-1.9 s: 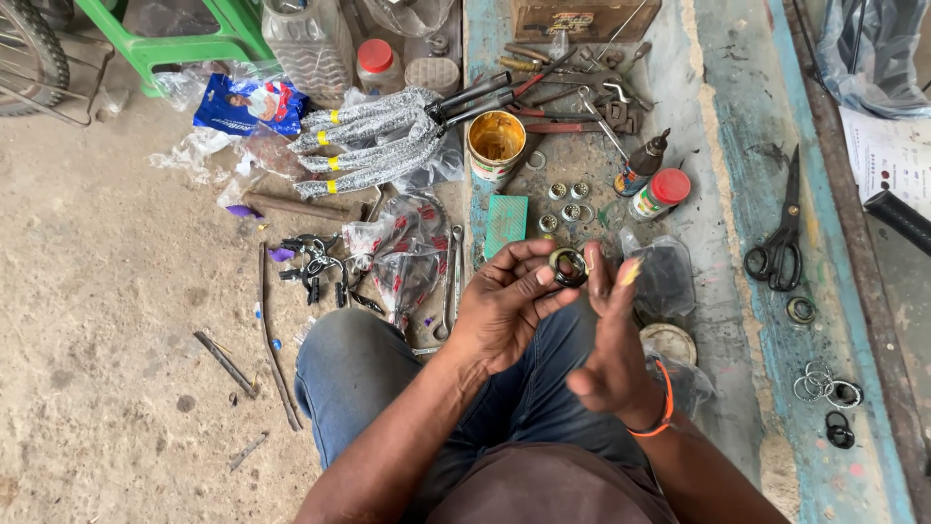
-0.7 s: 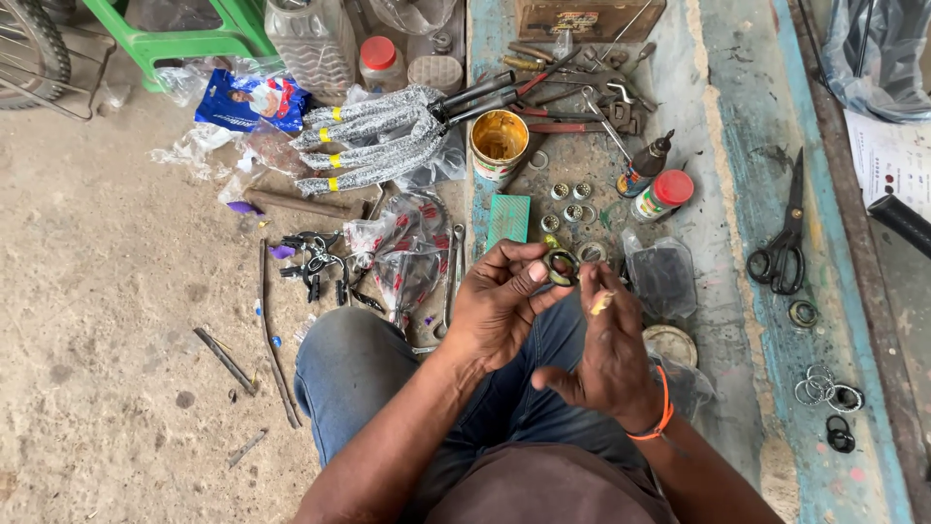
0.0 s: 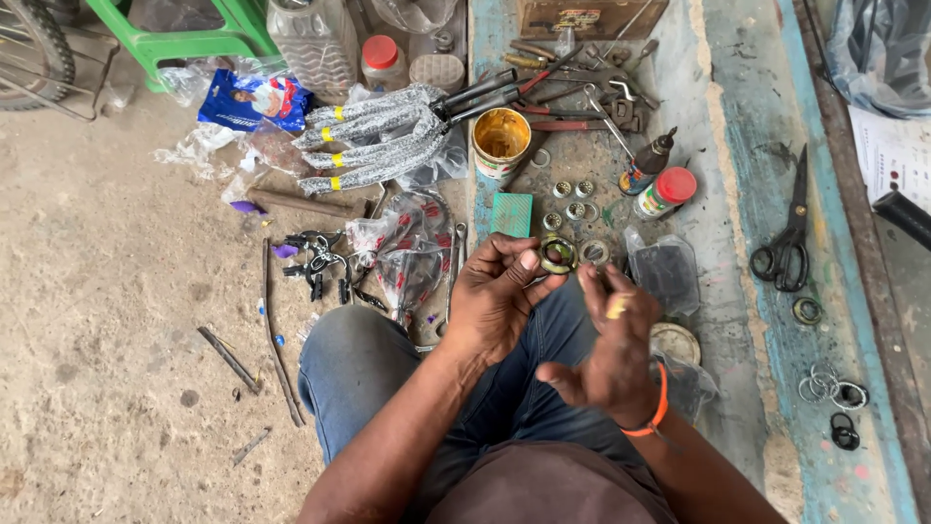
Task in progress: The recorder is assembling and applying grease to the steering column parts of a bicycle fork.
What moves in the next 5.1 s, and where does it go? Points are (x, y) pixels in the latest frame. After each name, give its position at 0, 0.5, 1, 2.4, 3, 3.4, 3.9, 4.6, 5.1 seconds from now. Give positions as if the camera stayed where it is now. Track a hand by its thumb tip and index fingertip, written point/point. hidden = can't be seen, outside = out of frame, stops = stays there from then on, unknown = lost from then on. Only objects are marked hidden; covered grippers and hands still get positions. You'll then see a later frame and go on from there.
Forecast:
dark metal bearing cup ring: (557, 255) (561, 260) (560, 262) (587, 278) (714, 336) (832, 320) (800, 341) stops
left hand: (526, 255)/(531, 246) (534, 259)/(536, 251) (535, 262)/(535, 253) (561, 281)/(559, 265) (622, 327)/(607, 268) (570, 281)/(544, 225) (453, 207)/(429, 186) (463, 212)/(432, 196) (461, 212)/(430, 195)
right hand: (542, 371)/(606, 276) (613, 372)/(645, 245) (650, 357)/(585, 258) (572, 322)/(662, 249) (664, 335)/(735, 277) (790, 326)/(881, 282) (553, 195)/(581, 147) (522, 180)/(524, 154) (536, 181)/(541, 159)

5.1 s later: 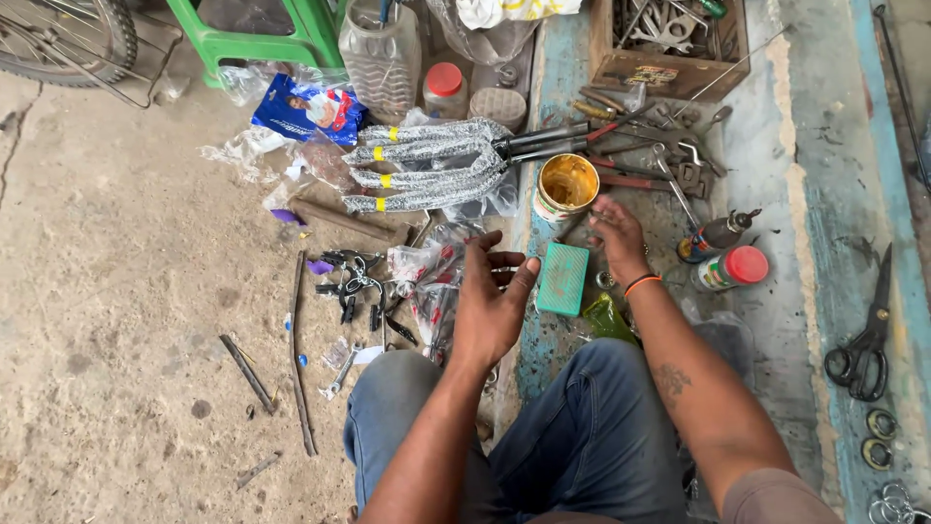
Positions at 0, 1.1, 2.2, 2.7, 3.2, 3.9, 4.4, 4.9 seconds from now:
brown cloth rag: hidden hidden (726, 503) outside (602, 362) (504, 317) (415, 299) (555, 355)
left hand: (534, 263)/(498, 237) (538, 263)/(498, 233) (456, 359)/(403, 309) (421, 372)/(415, 371) (532, 368)/(506, 329) (542, 271)/(500, 248) (424, 273)/(405, 276) (549, 310)/(521, 287)
right hand: (592, 221)/(600, 197) (587, 229)/(582, 203) (725, 497)/(730, 471) (769, 516)/(754, 496) (596, 343)/(578, 326) (501, 362)/(475, 320) (509, 296)/(490, 251) (524, 272)/(501, 227)

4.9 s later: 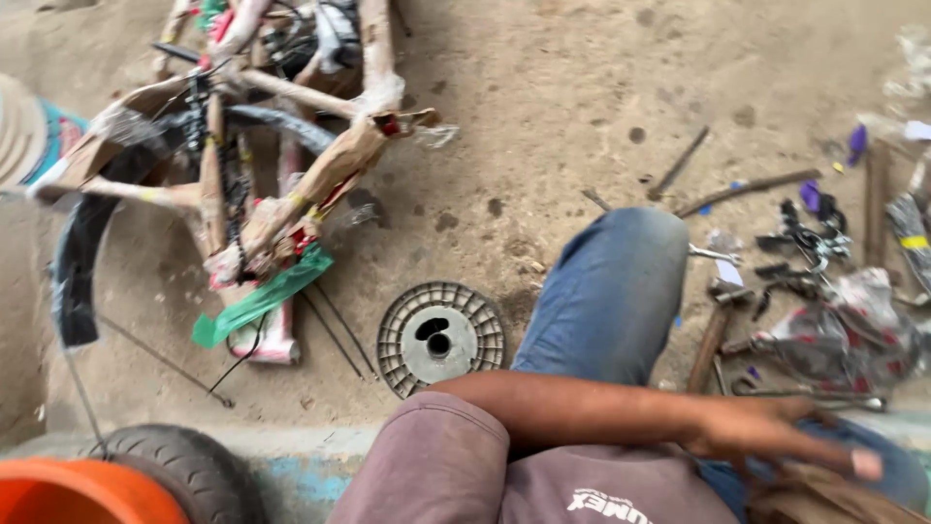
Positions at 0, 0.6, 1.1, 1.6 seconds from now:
brown cloth rag: (815, 498) (854, 469) hidden hidden
grey ribbed plastic spool: (439, 344) (439, 344) (420, 345) (526, 204)
left hand: (851, 481)/(857, 435) (795, 470)/(840, 421) (397, 310)/(372, 324) (497, 251)/(494, 261)
right hand: (878, 437)/outside outside outside unknown

